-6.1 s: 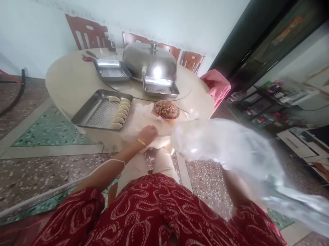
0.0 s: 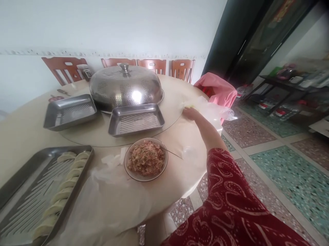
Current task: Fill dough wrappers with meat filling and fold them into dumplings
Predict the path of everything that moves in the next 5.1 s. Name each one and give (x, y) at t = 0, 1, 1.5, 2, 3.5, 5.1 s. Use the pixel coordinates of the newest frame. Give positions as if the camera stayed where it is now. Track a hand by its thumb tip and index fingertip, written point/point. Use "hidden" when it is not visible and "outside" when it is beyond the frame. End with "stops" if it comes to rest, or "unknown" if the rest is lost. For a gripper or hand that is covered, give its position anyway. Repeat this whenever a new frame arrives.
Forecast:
clear plastic bag with green print: (208, 111) (203, 106) (205, 108) stops
thin translucent plastic wrapping: hidden hidden hidden outside hidden (120, 226)
stack of round dough wrappers: hidden hidden hidden (134, 234) hidden (118, 210)
right hand: (182, 118)/(180, 114) (183, 113)/(182, 110) (207, 143)/(201, 139) outside unknown

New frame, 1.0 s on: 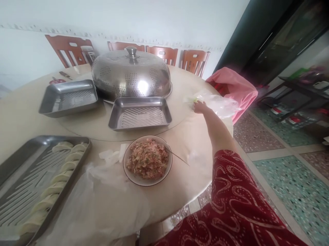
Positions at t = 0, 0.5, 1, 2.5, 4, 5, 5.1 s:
thin translucent plastic wrapping: hidden hidden outside hidden (114, 232) (114, 219) (117, 214)
stack of round dough wrappers: hidden hidden (129, 237) hidden (113, 215) (122, 201) (124, 197)
right hand: (192, 110)/(191, 107) (224, 152)/(215, 146) outside unknown

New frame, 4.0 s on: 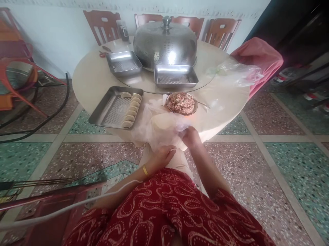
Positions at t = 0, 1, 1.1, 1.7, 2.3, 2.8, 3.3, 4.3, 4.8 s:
thin translucent plastic wrapping: (164, 131) (162, 129) (162, 129) (163, 132) (163, 133) (161, 136) (162, 135) (156, 139) (162, 140)
left hand: (173, 150)/(175, 148) (148, 110)/(151, 108) (150, 111)/(152, 108) (154, 113)/(155, 115) (163, 131)/(160, 135) (153, 137)/(148, 140) (156, 112)/(157, 114) (163, 110)/(161, 115) (154, 122)/(155, 117)
right hand: (179, 124)/(178, 125) (177, 117)/(175, 112) (178, 117)/(175, 114) (178, 122)/(174, 119) (175, 118)/(172, 120) (174, 119)/(169, 114) (175, 122)/(169, 119) (167, 152)/(167, 152) (169, 136)/(175, 121)

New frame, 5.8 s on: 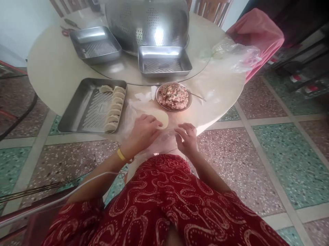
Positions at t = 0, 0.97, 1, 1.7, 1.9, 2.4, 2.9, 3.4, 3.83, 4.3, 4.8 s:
thin translucent plastic wrapping: (159, 138) (157, 140) (157, 140) (157, 140) (157, 140) (157, 140) (157, 140) (141, 128) (135, 129) stops
stack of round dough wrappers: (161, 121) (160, 122) (160, 122) (160, 122) (160, 122) (160, 122) (160, 122) (156, 121) (144, 118) stops
single round dough wrapper: hidden (162, 117) (161, 117) (154, 100) (145, 106) (155, 116) (177, 132) (168, 136) (166, 135) (177, 135) (174, 130)
long metal spoon: (195, 96) (195, 96) (195, 96) (195, 96) (195, 95) (194, 95) (194, 93) (194, 93) (194, 93) (196, 91) (197, 78)
left hand: (160, 129)/(159, 127) (159, 113)/(157, 117) (158, 112)/(157, 115) (136, 90)/(159, 93) (127, 98)/(147, 96) (144, 107)/(158, 102) (177, 127)/(183, 124) (166, 133)/(173, 126) (164, 129)/(173, 124) (175, 128)/(181, 124) (172, 123)/(180, 120)
right hand: (177, 135)/(173, 130) (163, 117)/(161, 117) (163, 115)/(161, 116) (144, 86)/(145, 86) (148, 96)/(149, 99) (199, 97)/(197, 100) (189, 112)/(188, 108) (168, 124)/(168, 124) (177, 118)/(177, 114) (197, 98)/(198, 92) (204, 90)/(197, 90)

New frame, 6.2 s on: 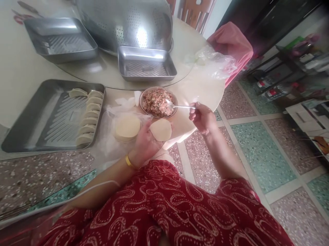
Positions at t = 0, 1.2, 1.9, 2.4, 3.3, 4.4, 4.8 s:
long metal spoon: (181, 107) (180, 131) (174, 132) (176, 132) (178, 132) (171, 141) (175, 134)
right hand: (194, 102)/(190, 107) (199, 142)/(195, 140) (195, 135)/(190, 135) (201, 132)/(196, 131) (203, 133)/(199, 131) (192, 145)/(181, 152) (193, 141)/(188, 138)

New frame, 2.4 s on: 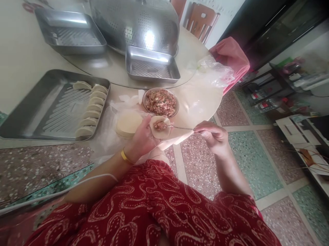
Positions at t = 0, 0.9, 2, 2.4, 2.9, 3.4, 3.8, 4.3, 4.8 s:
single round dough wrapper: (160, 127) (159, 126) (160, 125) (162, 125) (161, 124) (154, 130) (154, 130) (157, 134) (174, 128)
long metal spoon: (181, 128) (183, 128) (176, 136) (180, 130) (181, 128) (176, 113) (186, 107) (172, 117) (174, 118)
dollop of meat filling: (160, 126) (158, 124) (160, 124) (162, 124) (160, 123) (154, 129) (154, 129) (157, 133) (174, 127)
left hand: (153, 115)/(166, 117) (151, 114)/(164, 115) (152, 114)/(166, 115) (152, 114)/(167, 114) (152, 114)/(165, 114) (146, 120)/(158, 119) (145, 120)/(157, 120) (148, 123)/(162, 123) (166, 116)/(182, 119)
right hand: (201, 132)/(197, 131) (204, 133)/(201, 130) (193, 144)/(183, 148) (193, 140)/(190, 136) (201, 134)/(197, 131) (187, 111)/(185, 112) (197, 110)/(194, 110) (182, 123)/(176, 124) (185, 123)/(178, 121)

